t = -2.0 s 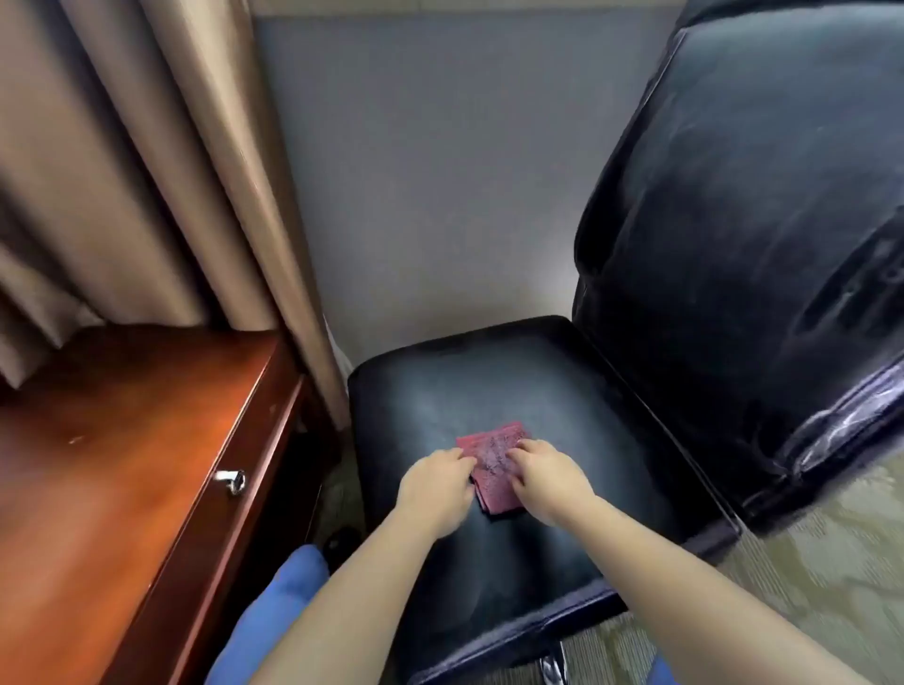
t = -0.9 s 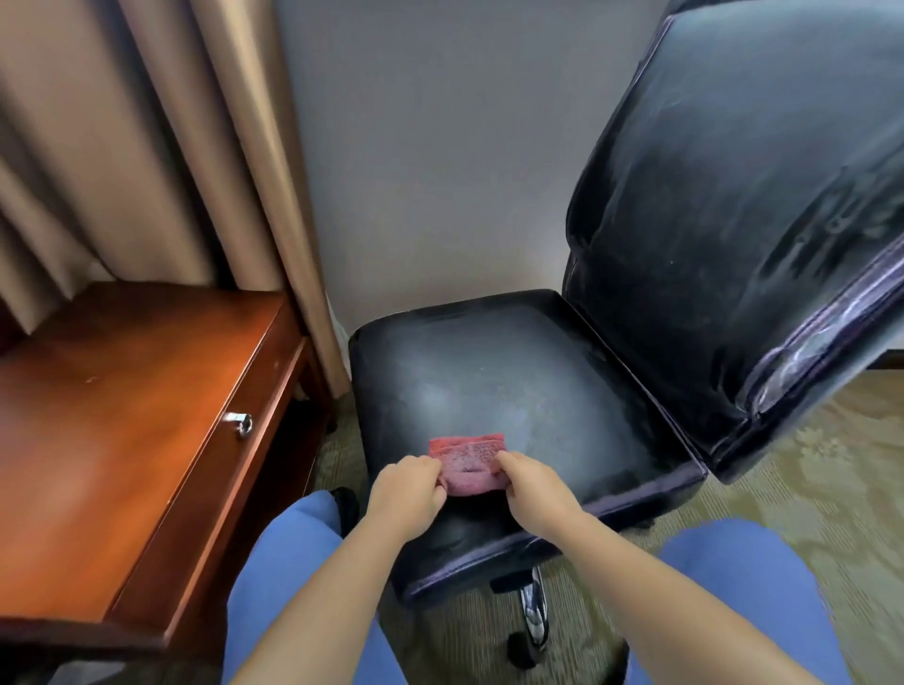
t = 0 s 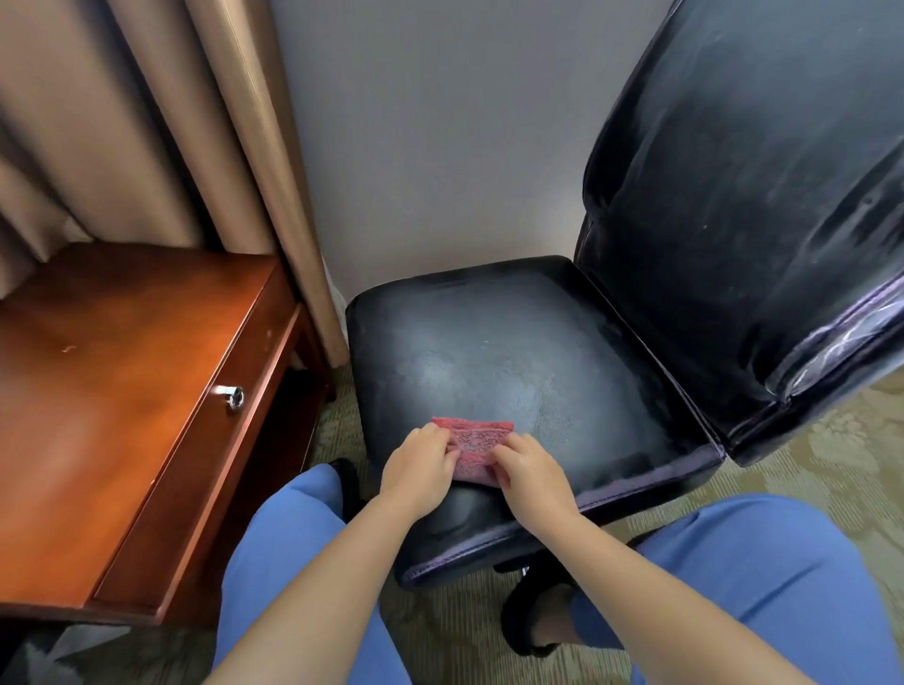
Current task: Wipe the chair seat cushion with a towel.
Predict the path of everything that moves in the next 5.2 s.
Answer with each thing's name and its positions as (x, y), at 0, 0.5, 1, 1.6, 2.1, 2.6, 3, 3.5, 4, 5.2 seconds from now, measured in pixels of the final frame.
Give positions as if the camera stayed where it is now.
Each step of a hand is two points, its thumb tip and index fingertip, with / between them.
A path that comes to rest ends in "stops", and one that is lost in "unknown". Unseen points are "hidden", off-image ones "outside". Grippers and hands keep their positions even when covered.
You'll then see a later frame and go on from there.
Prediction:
pink towel: (475, 448) (470, 439) (467, 433) (465, 423) (460, 426) (494, 448) (482, 484) (482, 514) (478, 559) (460, 596)
left hand: (457, 440)/(454, 441) (453, 455)/(442, 466) (442, 422)/(436, 429) (431, 447)/(432, 421) (455, 436)/(448, 420) (419, 496)/(442, 451) (402, 523)/(433, 477) (408, 566)/(446, 492) (419, 576)/(460, 502) (407, 568)/(458, 501)
right hand: (495, 470)/(497, 474) (493, 428)/(496, 423) (488, 444)/(492, 441) (481, 437)/(499, 432) (474, 432)/(463, 429) (495, 457)/(507, 420) (482, 491)/(484, 467) (494, 533)/(483, 503) (491, 585)/(472, 556) (474, 604)/(451, 589)

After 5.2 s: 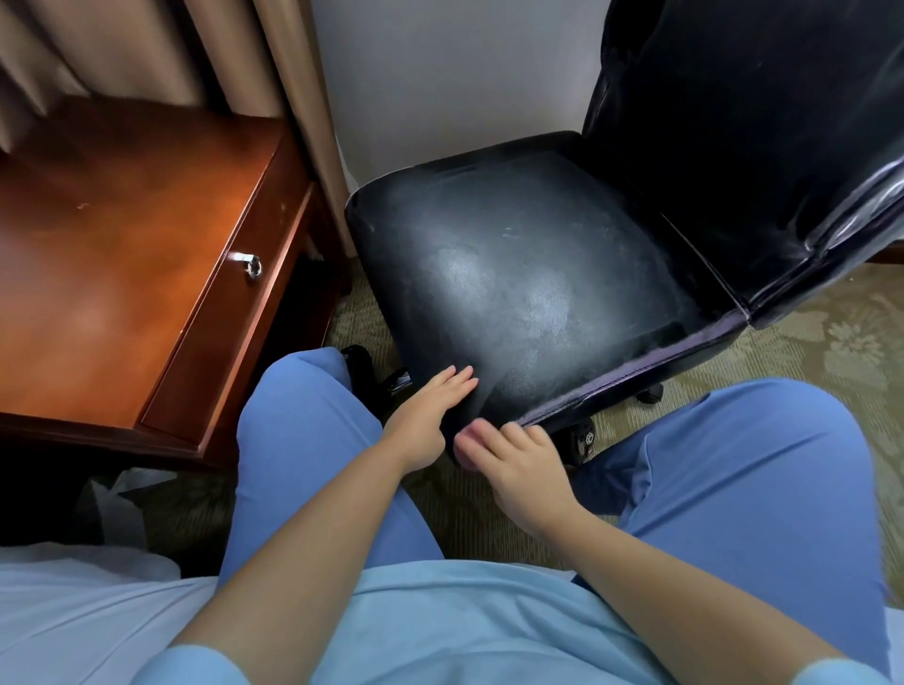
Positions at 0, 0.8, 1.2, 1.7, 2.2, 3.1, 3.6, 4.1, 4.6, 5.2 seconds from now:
pink towel: (470, 445) (482, 443) (488, 440) (513, 418) (493, 438) (525, 418) (519, 417) (530, 408) (518, 397) (518, 398)
left hand: (422, 423)/(472, 369) (461, 441)/(471, 366) (482, 450)/(473, 368) (488, 444)/(476, 364) (487, 449)/(476, 363) (457, 437)/(474, 368) (497, 436)/(472, 363) (485, 432)/(487, 364) (485, 422)/(477, 366) (467, 420)/(492, 367)
right hand: (483, 451)/(462, 439) (490, 455)/(478, 424) (509, 459)/(484, 439) (526, 443)/(502, 418) (494, 451)/(486, 422) (529, 430)/(522, 406) (520, 430)/(513, 410) (537, 418)/(532, 390) (519, 409)/(520, 379) (519, 407)/(519, 385)

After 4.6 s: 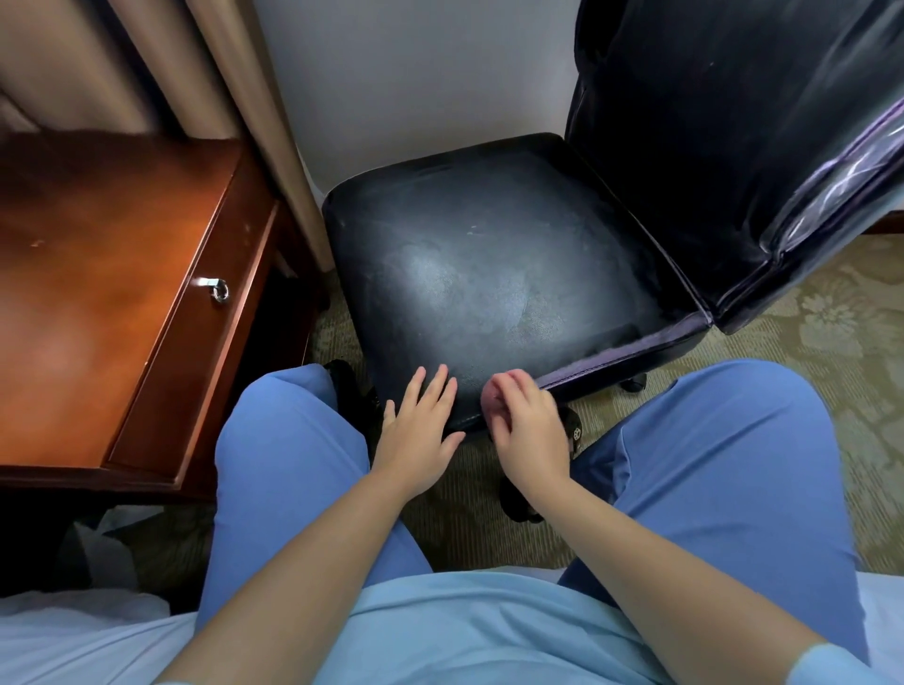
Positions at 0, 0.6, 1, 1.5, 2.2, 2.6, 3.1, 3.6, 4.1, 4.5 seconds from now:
pink towel: (493, 400) (493, 401) (510, 385) (492, 397) (513, 390) (510, 396) (516, 391) (513, 395) (517, 393) (538, 386)
black leather swivel chair: (589, 215) (592, 218) (598, 222) (598, 224) (598, 224) (600, 225) stops
left hand: (462, 427)/(451, 372) (445, 427)/(465, 371) (431, 428)/(452, 366) (425, 427)/(451, 368) (435, 429)/(464, 372) (460, 431)/(461, 372) (450, 425)/(450, 367) (477, 420)/(481, 364) (476, 428)/(482, 367) (474, 429)/(481, 367)
right hand: (494, 412)/(493, 382) (495, 409)/(493, 387) (517, 405)/(510, 375) (496, 408)/(490, 387) (519, 404)/(511, 373) (516, 408)/(514, 377) (523, 410)/(515, 378) (516, 404)/(512, 380) (520, 413)/(514, 380) (542, 403)/(535, 366)

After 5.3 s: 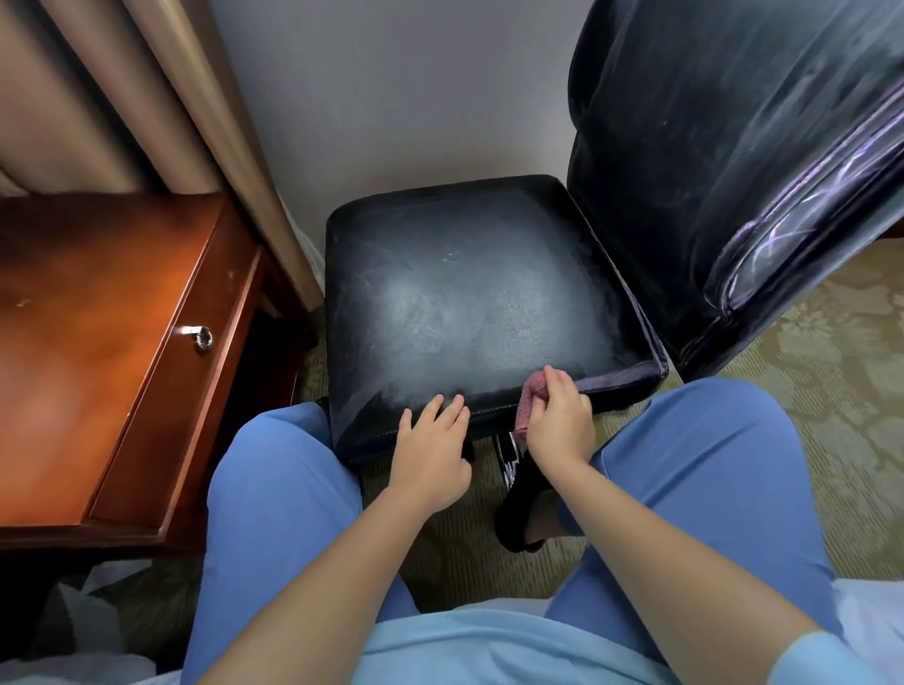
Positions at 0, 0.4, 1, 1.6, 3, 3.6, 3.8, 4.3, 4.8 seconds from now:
pink towel: (531, 400) (543, 401) (551, 397) (571, 382) (660, 293) (653, 346) (630, 353) (624, 355) (635, 345)
black leather swivel chair: (568, 258) (568, 257) (570, 254) (574, 243) (584, 214) (581, 228) (581, 230) stops
left hand: (463, 449)/(466, 396) (468, 438)/(471, 393) (488, 429)/(499, 378) (515, 411)/(529, 370) (569, 324)/(565, 314) (581, 341)/(583, 308) (590, 341)/(587, 302) (594, 352)/(587, 306) (591, 354)/(586, 309)
right hand: (545, 393)/(551, 363) (556, 406)/(555, 376) (565, 399)/(567, 370) (582, 384)/(574, 380) (675, 273)/(686, 259) (658, 335)/(671, 319) (622, 353)/(634, 327) (624, 356)/(628, 337) (633, 347)/(643, 327)

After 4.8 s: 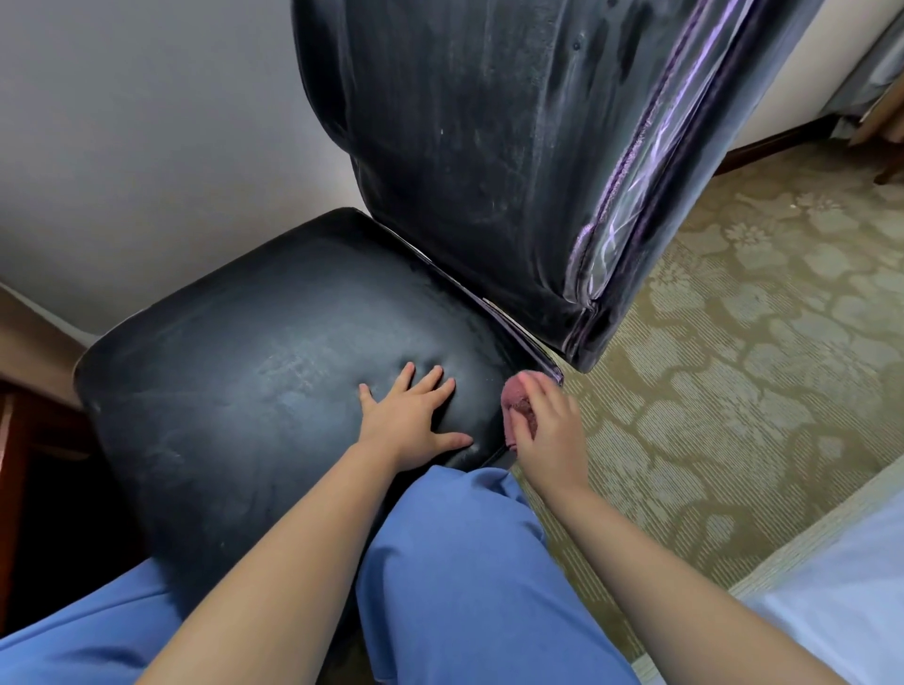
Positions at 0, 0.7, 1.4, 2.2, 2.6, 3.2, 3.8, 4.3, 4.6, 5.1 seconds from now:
pink towel: (517, 403) (533, 390) (539, 412) (543, 386) (536, 369) (545, 385) (525, 348) (509, 338) (533, 372) (509, 334)
left hand: (472, 432)/(454, 371) (481, 434)/(459, 367) (506, 420)/(452, 375) (500, 418)/(459, 354) (500, 416)/(459, 352) (504, 416)/(477, 344) (511, 416)/(481, 342) (509, 420)/(482, 343) (507, 423)/(481, 344) (508, 421)/(467, 332)
right hand: (515, 408)/(521, 377) (540, 405)/(537, 368) (543, 413)/(552, 381) (547, 366)/(559, 359) (547, 349)/(550, 344) (542, 378)/(555, 358) (522, 351)/(531, 333) (509, 340)/(515, 317) (531, 390)/(543, 370) (510, 343)/(517, 324)

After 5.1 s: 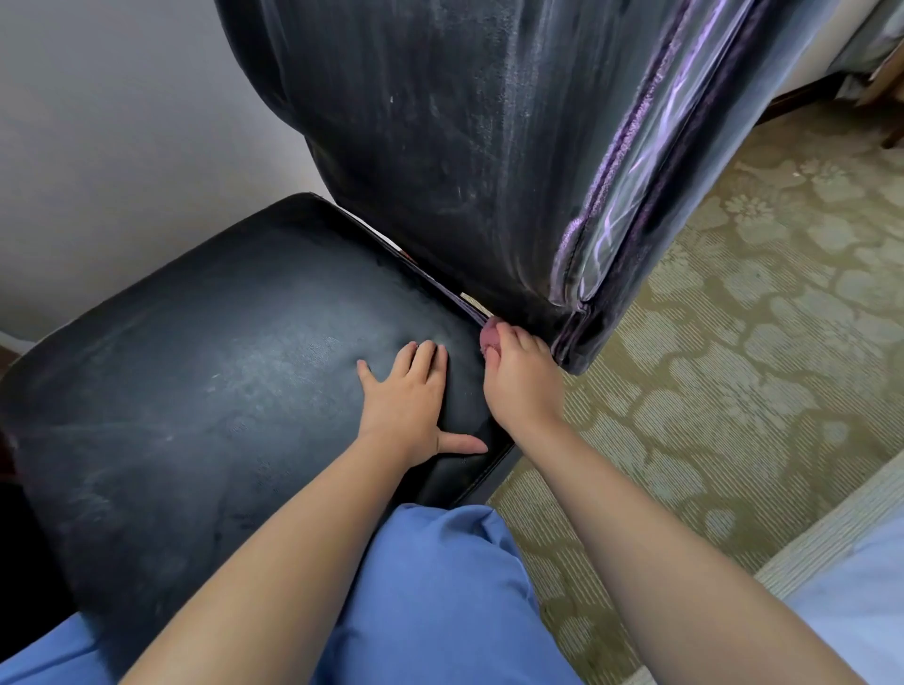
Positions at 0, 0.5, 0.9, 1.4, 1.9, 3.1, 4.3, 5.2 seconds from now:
pink towel: (490, 338) (470, 328) (477, 335) (469, 331) (450, 313) (438, 323) (399, 260) (380, 263)
left hand: (489, 442)/(441, 337) (486, 433)/(441, 336) (441, 368)/(436, 329) (422, 349)/(422, 312) (405, 341)/(405, 306) (390, 332)/(388, 310) (377, 314)/(366, 297) (356, 304)/(364, 289)
right hand: (491, 349)/(499, 325) (469, 327)/(474, 312) (479, 343)/(484, 314) (471, 341)/(475, 309) (454, 321)/(458, 290) (444, 338)/(447, 301) (402, 261)/(405, 255) (384, 270)/(382, 255)

